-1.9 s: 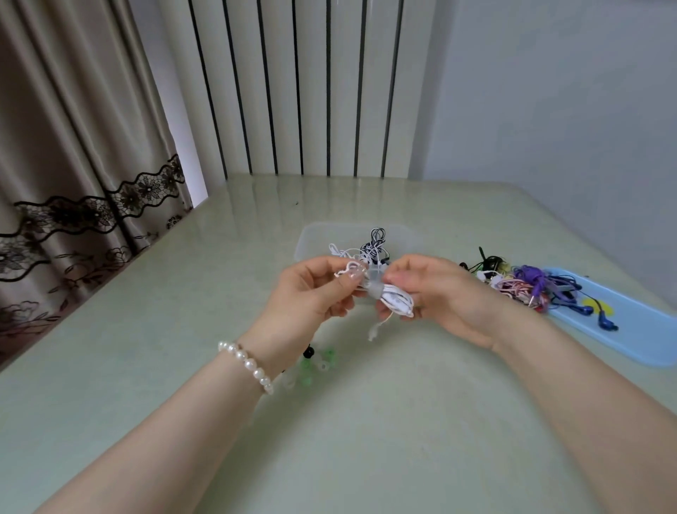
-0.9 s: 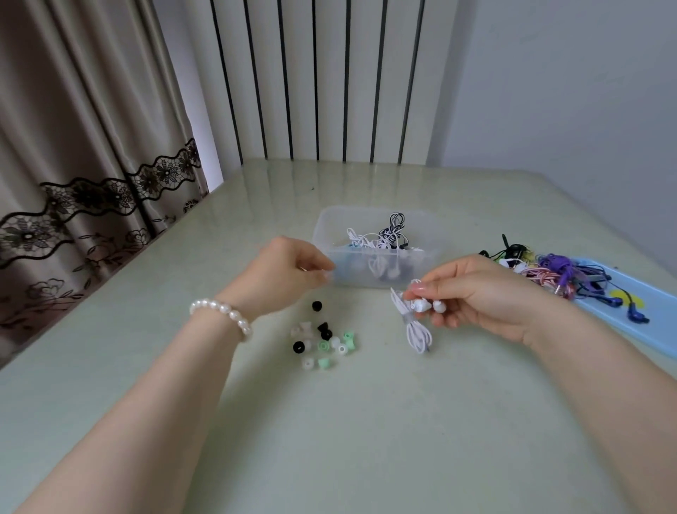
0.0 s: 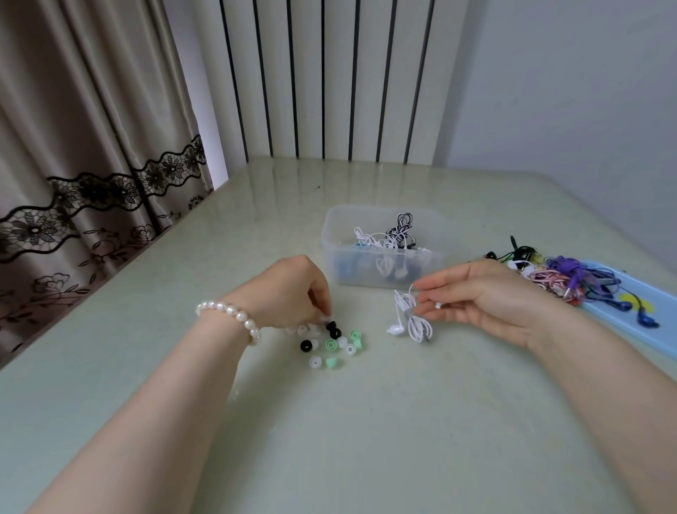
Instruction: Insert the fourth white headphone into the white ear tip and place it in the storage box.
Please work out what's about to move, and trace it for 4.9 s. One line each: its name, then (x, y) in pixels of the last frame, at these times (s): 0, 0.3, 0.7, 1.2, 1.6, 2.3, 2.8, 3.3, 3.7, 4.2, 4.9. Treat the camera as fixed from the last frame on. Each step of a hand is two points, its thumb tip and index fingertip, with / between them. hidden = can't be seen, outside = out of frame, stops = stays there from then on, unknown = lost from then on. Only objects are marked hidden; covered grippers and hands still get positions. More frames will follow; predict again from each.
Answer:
white earphones bundled with a grey strap: (413, 318) (410, 320) (412, 318) (413, 319) (425, 322) (415, 321) (414, 322) (415, 323) (426, 320) (428, 319) (412, 329)
white silicone ear tip: (315, 320) (315, 320) (311, 322) (317, 312) (394, 287) (396, 285) (401, 287) (405, 280) (410, 271) (413, 274) (389, 311)
left hand: (324, 314)/(331, 314) (315, 311)/(325, 308) (314, 323)/(307, 315) (318, 311)/(314, 310) (388, 295)/(392, 286) (393, 292)/(400, 283) (395, 291)/(401, 285) (397, 291)/(410, 280) (391, 281)/(399, 267) (396, 289)/(411, 271) (344, 288)/(347, 283)
right hand: (427, 301)/(412, 291) (417, 301)/(414, 295) (419, 309)/(411, 295) (411, 289)/(412, 278) (412, 273)/(407, 268) (407, 280)/(400, 274) (407, 283)/(402, 278) (408, 275)/(402, 273) (416, 265)/(406, 254) (418, 268)/(409, 264) (384, 313)/(399, 312)

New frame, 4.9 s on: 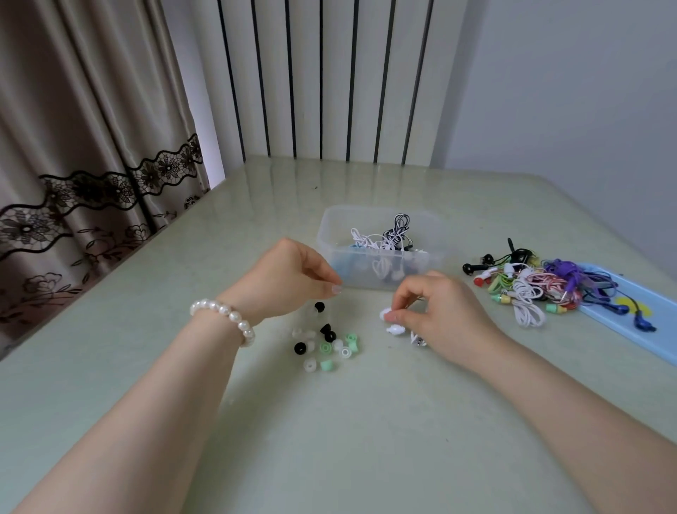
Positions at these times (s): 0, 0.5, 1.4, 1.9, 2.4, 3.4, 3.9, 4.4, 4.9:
white earphones bundled with a grey strap: (408, 332) (405, 321) (413, 326) (417, 320) (421, 318) (425, 322) (425, 323) (420, 332) (418, 333)
white silicone ear tip: (345, 352) (345, 352) (346, 354) (341, 337) (371, 281) (399, 286) (397, 291) (396, 286) (400, 280)
left hand: (340, 289)/(343, 285) (341, 332)/(343, 327) (344, 347)/(342, 340) (337, 330)/(337, 326) (365, 289)/(365, 281) (394, 294)/(403, 286) (393, 301)/(401, 291) (394, 297)/(403, 286) (387, 289)/(396, 279)
right hand: (381, 316)/(396, 315) (384, 327)/(388, 321) (391, 302)/(396, 297) (396, 283)/(398, 283) (402, 269)/(399, 278) (403, 264)/(407, 286) (393, 271)/(396, 289) (397, 265)/(399, 284) (395, 267)/(391, 278)

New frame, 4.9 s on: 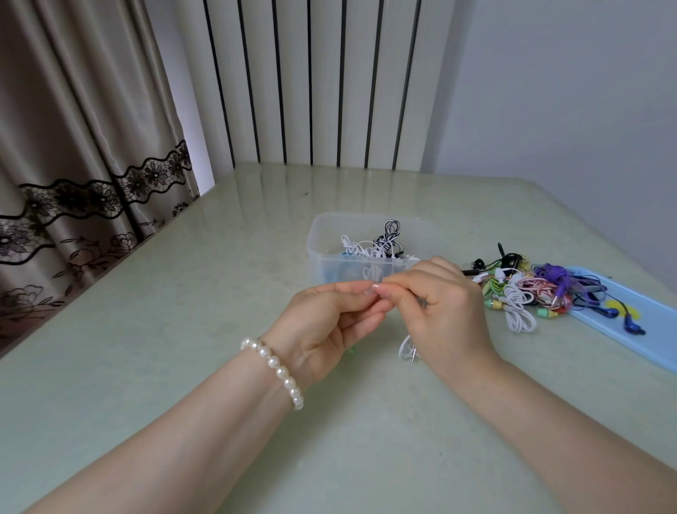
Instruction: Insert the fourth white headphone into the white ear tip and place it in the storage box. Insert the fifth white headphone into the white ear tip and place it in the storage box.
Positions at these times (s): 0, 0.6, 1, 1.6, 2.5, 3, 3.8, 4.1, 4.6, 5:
white earphones bundled with a grey strap: (408, 344) (415, 329) (414, 331) (415, 331) (403, 174) (344, 239) (349, 242) stops
tightly wound white earphones: (514, 286) (514, 286) (514, 286) (514, 286) (514, 286) (514, 286) (518, 267) (519, 260) (431, 220) (410, 264)
white silicone ear tip: (390, 288) (396, 281) (401, 285) (397, 287) (410, 93) (343, 224) hidden hidden hidden hidden
left hand: (378, 297)/(386, 287) (388, 296)/(390, 290) (400, 291)/(395, 292) (404, 284)/(396, 279) (356, 284)/(360, 283) (352, 285)/(360, 285) (361, 304)/(367, 303) (362, 304)/(368, 304) (366, 259)/(382, 258) (363, 268)/(381, 268)
right hand: (385, 275)/(381, 287) (404, 256)/(395, 284) (398, 259)/(402, 297) (394, 262)/(393, 294) (419, 68)/(406, 94) (342, 212)/(344, 220) (506, 302)/(515, 285) (520, 243)/(523, 231) (448, 202)/(438, 208) (437, 263)/(426, 253)

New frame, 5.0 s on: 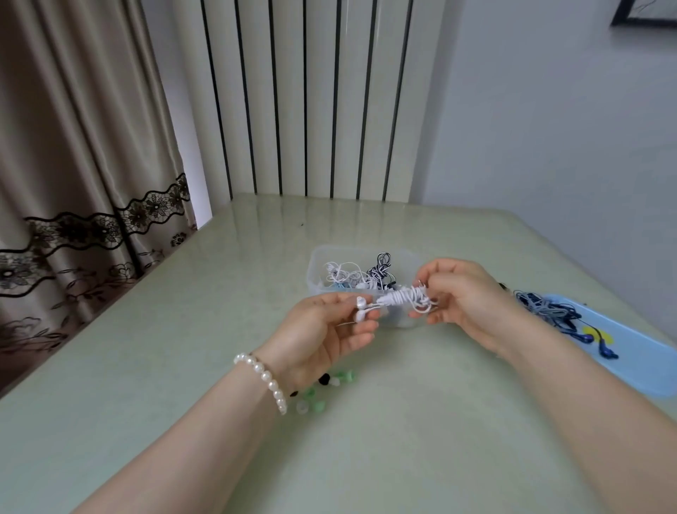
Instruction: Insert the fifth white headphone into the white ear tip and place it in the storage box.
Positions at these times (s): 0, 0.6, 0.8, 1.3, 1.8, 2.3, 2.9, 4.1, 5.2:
tightly wound white earphones: (402, 298) (410, 347) (412, 356) (416, 342) (400, 353) (398, 352) (403, 353) (396, 362) (394, 352)
white silicone ear tip: (334, 382) (334, 382) (334, 382) (334, 382) (338, 380) (353, 339) (376, 320) (380, 334) (383, 317)
left hand: (359, 300)/(376, 301) (384, 337)/(385, 320) (383, 334)/(380, 318) (333, 322)/(329, 321) (341, 382)/(338, 376) (354, 346)/(345, 328) (372, 328)/(379, 321) (381, 341)/(380, 333) (370, 321)/(376, 313)
right hand: (426, 295)/(416, 286) (387, 326)/(376, 319) (386, 332)/(372, 324) (403, 308)/(399, 305) (390, 321)/(387, 316) (388, 322)/(384, 314) (386, 320)/(382, 312) (383, 331)/(380, 330) (387, 317)/(383, 309)

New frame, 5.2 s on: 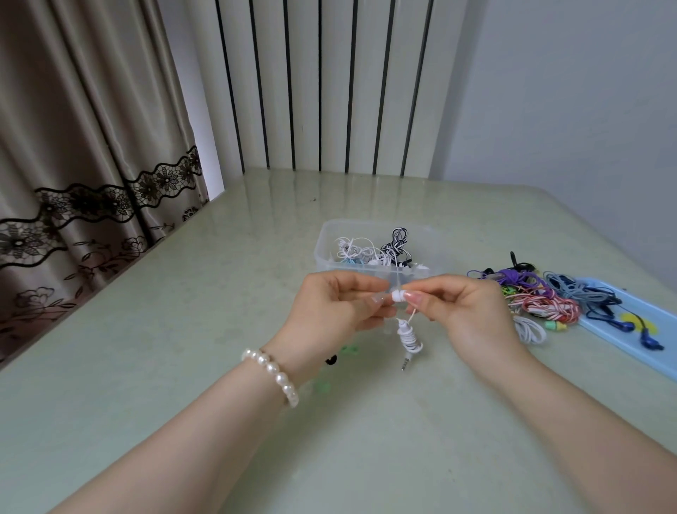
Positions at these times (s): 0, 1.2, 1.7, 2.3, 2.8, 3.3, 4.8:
tightly wound white earphones: (407, 334) (427, 321) (427, 328) (411, 349) (411, 333) (421, 336) (416, 340)
white silicone ear tip: (397, 296) (419, 269) (417, 276) (402, 303) (389, 327) (405, 341) (396, 330)
translucent white silicone ear tip: (307, 355) (307, 355) (307, 355) (307, 355) (307, 355) (308, 352) (327, 329)
left hand: (382, 300)/(389, 291) (385, 323)/(406, 292) (408, 325)/(410, 317) (393, 306)/(387, 304) (333, 326)/(334, 319) (313, 350)/(316, 346) (334, 330)/(329, 320)
right hand: (402, 295)/(397, 287) (433, 276)/(417, 273) (425, 284)/(413, 280) (401, 296)/(393, 291) (401, 290)/(393, 296) (402, 293)/(397, 302) (397, 302)/(394, 305)

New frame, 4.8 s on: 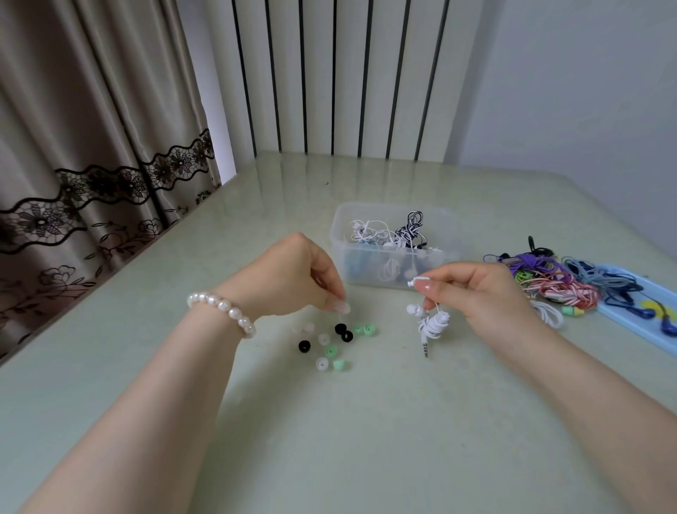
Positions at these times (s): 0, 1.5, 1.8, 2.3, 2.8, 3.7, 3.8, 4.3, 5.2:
tightly wound white earphones: (432, 320) (426, 319) (441, 317) (437, 320) (437, 322) (438, 309) (434, 307) (432, 306) (454, 198)
white silicone ear tip: (411, 309) (414, 302) (426, 306) (424, 306) (428, 306) hidden hidden hidden hidden
translucent white silicone ear tip: (343, 307) (394, 285) (408, 280) (406, 282) (408, 283) (423, 266) (423, 266) (428, 262) (463, 151)
left hand: (350, 309)/(345, 299) (395, 293)/(401, 277) (399, 289)/(409, 279) (400, 290)/(405, 279) (400, 288)/(407, 280) (410, 285)/(421, 262) (406, 281)/(416, 262) (409, 289)/(428, 259) (382, 271)/(393, 263)
right hand: (413, 282)/(410, 285) (420, 277)/(408, 273) (427, 266)/(422, 271) (416, 278)/(414, 277) (415, 279)/(415, 279) (434, 265)/(429, 274) (430, 261)/(420, 265) (433, 258)/(428, 261) (469, 153)/(458, 152)

